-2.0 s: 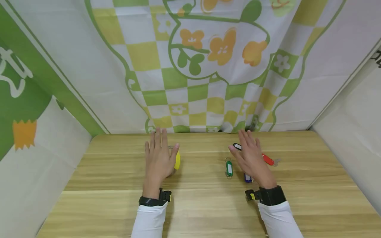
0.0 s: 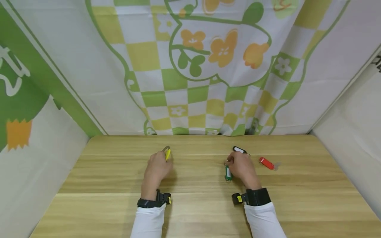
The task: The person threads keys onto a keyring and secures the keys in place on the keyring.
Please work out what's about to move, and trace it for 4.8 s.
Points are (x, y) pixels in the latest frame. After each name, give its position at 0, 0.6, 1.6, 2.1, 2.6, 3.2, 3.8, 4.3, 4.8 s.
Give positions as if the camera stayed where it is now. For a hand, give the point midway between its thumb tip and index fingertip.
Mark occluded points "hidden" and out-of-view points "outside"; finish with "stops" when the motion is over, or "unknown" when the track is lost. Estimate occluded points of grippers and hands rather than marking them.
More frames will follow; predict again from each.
perforated metal keyring with yellow grip: (166, 155) (163, 146) (166, 149) (171, 147) (174, 150) (180, 152) (180, 150) (179, 149) (177, 150)
key with green tag: (228, 173) (228, 173) (228, 174) (227, 173) (226, 169) (219, 158) (221, 155) (216, 155) (215, 156)
left hand: (164, 161) (159, 147) (157, 136) (165, 137) (173, 139) (180, 147) (180, 149) (178, 149) (176, 148)
right hand: (221, 161) (220, 161) (220, 161) (220, 161) (217, 156) (215, 148) (215, 144) (213, 146) (212, 146)

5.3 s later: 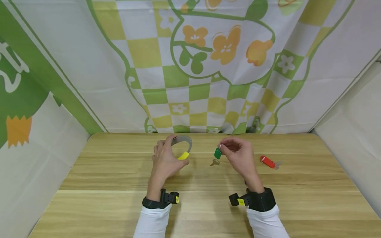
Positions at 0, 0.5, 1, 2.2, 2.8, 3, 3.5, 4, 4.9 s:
perforated metal keyring with yellow grip: (180, 148) (180, 149) (180, 148) (189, 151) (192, 152) (193, 153) (195, 156) stops
key with green tag: (218, 153) (218, 155) (217, 156) (213, 158) (212, 159) (212, 160) (211, 161) (209, 163) hidden
left hand: (178, 147) (178, 147) (178, 147) (188, 150) (190, 152) (190, 154) (191, 156) (192, 156) (193, 159)
right hand: (214, 145) (215, 144) (215, 145) (212, 148) (212, 148) (211, 149) (209, 150) (208, 151) (207, 153)

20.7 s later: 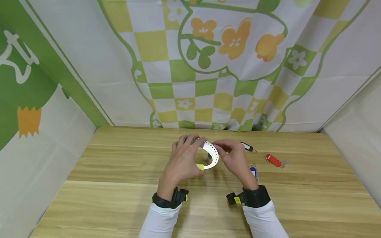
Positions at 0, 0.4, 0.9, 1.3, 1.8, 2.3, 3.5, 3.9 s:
key with green tag: (210, 156) (208, 154) (207, 152) stops
left hand: (200, 155) (200, 155) (197, 152) stops
right hand: (207, 145) (207, 146) (214, 144) (240, 144) (249, 147) (248, 149) (245, 143) (237, 138)

